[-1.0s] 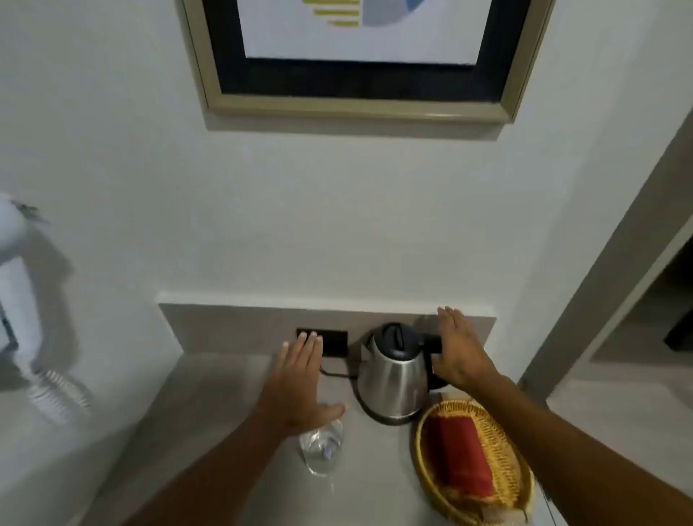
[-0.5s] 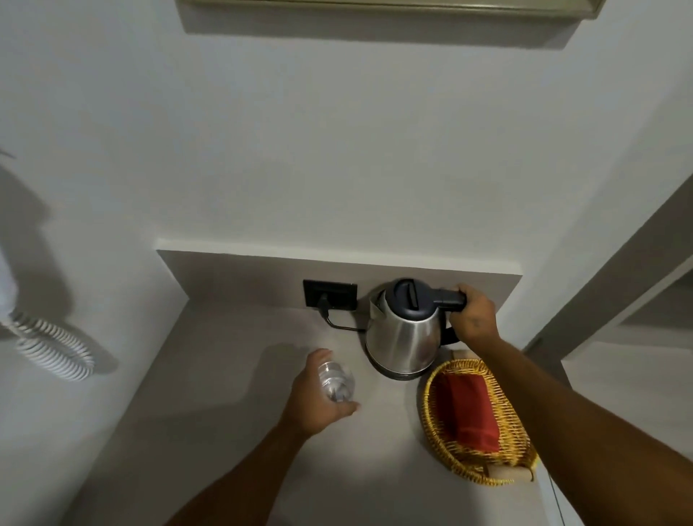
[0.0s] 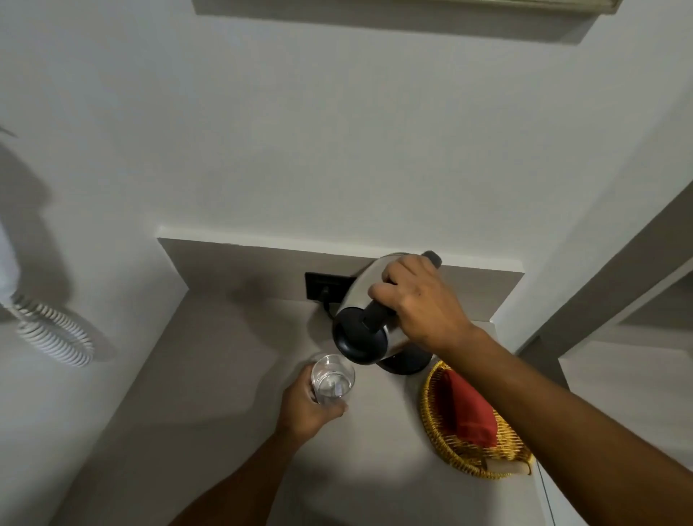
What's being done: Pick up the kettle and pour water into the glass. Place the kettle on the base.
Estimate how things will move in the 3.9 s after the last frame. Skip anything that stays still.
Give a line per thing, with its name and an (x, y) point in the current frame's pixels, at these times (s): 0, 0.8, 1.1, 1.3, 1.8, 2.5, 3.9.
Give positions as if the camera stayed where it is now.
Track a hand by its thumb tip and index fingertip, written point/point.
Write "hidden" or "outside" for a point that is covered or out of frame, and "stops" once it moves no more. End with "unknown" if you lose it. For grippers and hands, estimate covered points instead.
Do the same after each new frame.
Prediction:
stainless steel electric kettle: (376, 307) (372, 278) (371, 275) (367, 275) (371, 277) (382, 283) (408, 321)
right hand: (383, 299)/(379, 295) (367, 272)/(364, 275) (364, 261)/(362, 268) (360, 265)/(359, 270) (352, 260)/(355, 267) (365, 268)/(365, 273) (452, 306)/(447, 292)

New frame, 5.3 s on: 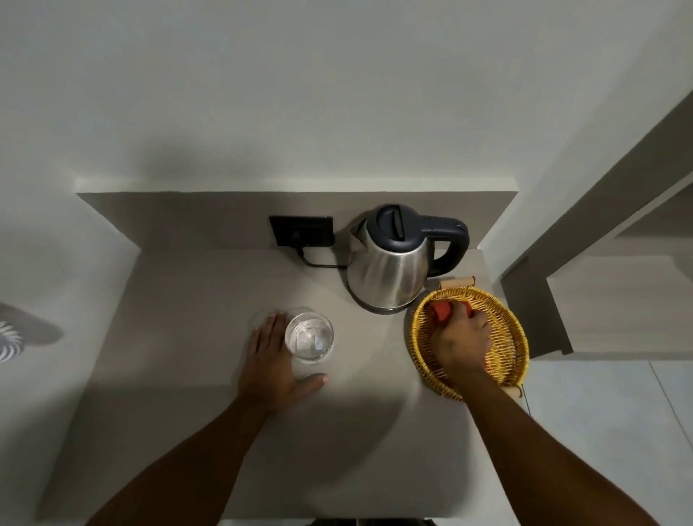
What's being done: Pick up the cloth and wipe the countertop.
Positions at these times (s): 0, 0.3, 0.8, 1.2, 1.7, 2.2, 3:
clear drinking glass: (310, 337) (311, 334) (263, 313) (254, 319) (265, 329) (331, 332) (312, 340)
red cloth: (452, 317) (377, 335) (315, 340) (332, 352) (312, 387) (378, 331) (451, 323)
left hand: (326, 376)/(292, 322) (324, 367)/(312, 321) (286, 342)/(250, 291) (275, 350)/(237, 298) (282, 360)/(254, 321) (348, 362)/(335, 318) (341, 379)/(307, 337)
right hand: (438, 323)/(456, 306) (362, 348)/(385, 308) (294, 341)/(317, 309) (327, 352)/(339, 321) (311, 399)/(318, 363) (363, 347)/(373, 312) (432, 316)/(453, 307)

